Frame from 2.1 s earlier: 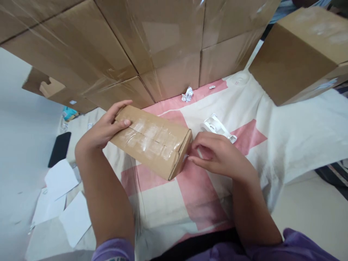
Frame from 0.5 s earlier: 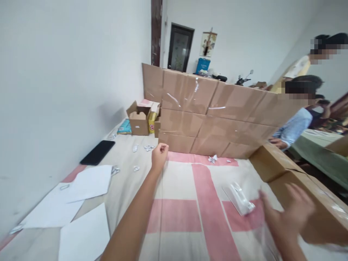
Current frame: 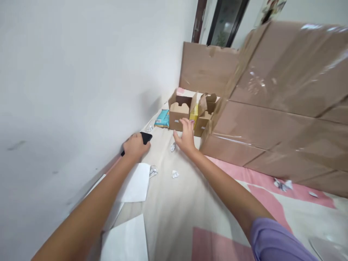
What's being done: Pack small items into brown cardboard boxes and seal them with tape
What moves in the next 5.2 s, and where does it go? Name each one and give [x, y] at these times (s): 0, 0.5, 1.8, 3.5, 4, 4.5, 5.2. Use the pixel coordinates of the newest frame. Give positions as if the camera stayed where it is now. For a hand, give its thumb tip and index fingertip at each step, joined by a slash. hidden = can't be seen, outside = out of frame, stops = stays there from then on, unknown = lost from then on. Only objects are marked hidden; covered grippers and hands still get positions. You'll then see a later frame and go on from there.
brown cardboard box with old tape on its flaps: [181, 112] [183, 106] [184, 108] [184, 106] [184, 104] [184, 106] [188, 88]
turquoise snack bag: [163, 119] [163, 119] [163, 119] [163, 119] [160, 118] [158, 116] [186, 185]
left hand: [148, 143]/[141, 140] [146, 145]/[135, 139] [146, 144]/[131, 141] [144, 123]/[143, 119] unknown
right hand: [176, 131]/[178, 120] [172, 117]/[174, 108] [173, 117]/[174, 108] [174, 116]/[173, 108] [175, 112]/[174, 108] [171, 109]/[175, 108] [190, 96]/[191, 77]

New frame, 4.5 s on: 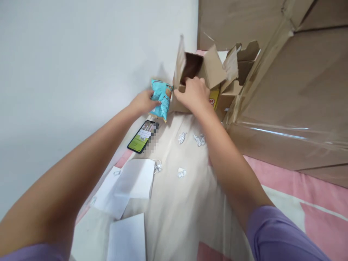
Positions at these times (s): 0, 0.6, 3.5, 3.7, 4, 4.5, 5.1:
brown cardboard box with old tape on its flaps: [195, 78] [173, 33] hidden hidden hidden hidden hidden
turquoise snack bag: [161, 99] [191, 193] [186, 182] [192, 187] [201, 206] hidden hidden
left hand: [161, 104]/[159, 99] [173, 176]/[173, 180] [176, 153]/[168, 148] [199, 185]/[188, 172] [208, 225]/[195, 196] unknown
right hand: [176, 87]/[183, 84] [172, 50]/outside unknown

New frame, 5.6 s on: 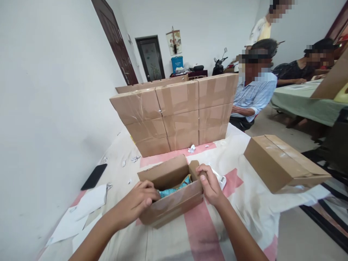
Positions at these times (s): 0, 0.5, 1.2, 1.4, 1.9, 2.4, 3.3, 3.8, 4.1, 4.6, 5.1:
brown cardboard box with old tape on its flaps: [171, 191] [167, 188] [170, 189] [169, 190] [166, 179] [159, 179] stops
white tape dispenser: [219, 179] [219, 179] [219, 179] [219, 179] [219, 179] [219, 179] [214, 177] [215, 177] [215, 177] [212, 180] [212, 175]
left hand: [154, 197]/[156, 208] [148, 220]/[154, 201] [149, 196]/[149, 185] [156, 202]/[157, 191] [159, 190]/[159, 176] [230, 192]/[219, 172] [222, 183]/[213, 170] [224, 186]/[209, 167] [223, 186]/[207, 166] [224, 187]/[223, 180] [213, 201]/[210, 189]
right hand: [202, 175]/[197, 173] [197, 182]/[188, 171] [192, 181]/[186, 169] [192, 183]/[183, 181] [226, 170]/[220, 173] [217, 172]/[219, 179] [223, 182]/[231, 188] [225, 184]/[235, 190] [226, 185]/[232, 191] [224, 192]/[228, 203] [219, 205]/[220, 211]

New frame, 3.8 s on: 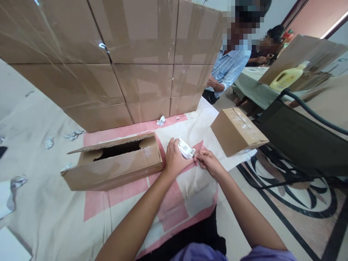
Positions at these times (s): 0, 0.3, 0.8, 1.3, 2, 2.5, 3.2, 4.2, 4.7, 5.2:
brown cardboard box with old tape on its flaps: [114, 163] [114, 163] [114, 163] [114, 163] [118, 159] [123, 158] [122, 157] [124, 160] stops
crumpled white paper wad: [161, 120] [161, 120] [161, 120] [161, 120] [161, 120] [161, 120] [161, 120] [156, 121] [164, 128] [167, 135]
left hand: [193, 157]/[181, 140] [192, 156]/[179, 139] [196, 160]/[195, 153] [188, 179]/[185, 166] [133, 162]/[139, 165] [146, 145]/[145, 141] [144, 139]/[142, 135] [137, 158]/[141, 155] [155, 126]/[158, 128] [155, 131]/[157, 133]
right hand: [195, 156]/[203, 160] [196, 156]/[201, 161] [196, 164]/[198, 174] [192, 179]/[192, 185] [151, 156]/[154, 128] [153, 153]/[154, 128] [155, 156]/[151, 146] [153, 120]/[159, 119] [166, 121]/[169, 118] [161, 135]/[161, 131]

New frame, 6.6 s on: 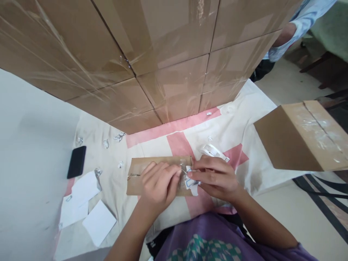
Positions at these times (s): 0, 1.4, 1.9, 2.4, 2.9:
crumpled white paper wad: [191, 180] [196, 119] [189, 124] stops
left hand: [176, 171]/[181, 172] [123, 189]/[124, 189] [133, 185]/[136, 187] [180, 186]/[185, 178] [158, 165]/[154, 160]
right hand: [197, 178]/[188, 178] [199, 119]/[198, 120] [200, 117]/[199, 120] [202, 181]/[197, 178] [195, 177]/[194, 176]

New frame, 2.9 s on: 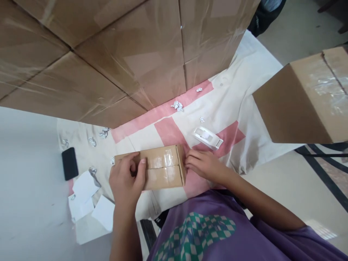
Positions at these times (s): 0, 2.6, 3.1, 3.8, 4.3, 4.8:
taped brown cardboard box: [306, 100] [303, 52] [292, 28] outside stops
brown cardboard box with old tape on its flaps: [151, 168] [320, 130] [300, 100] [274, 61] [269, 60] [269, 60]
open brown cardboard box with notched flaps: hidden hidden hidden hidden [46, 113] [45, 97]
yellow snack carton: hidden hidden hidden hidden [18, 107] [38, 109]
left hand: [142, 160]/[139, 155] [302, 56]/[294, 41] [288, 31]/[279, 41] [274, 45]/[269, 38] [90, 138]/[98, 137] [41, 106]/[44, 106]
right hand: [186, 165]/[186, 164] [316, 161]/outside unknown

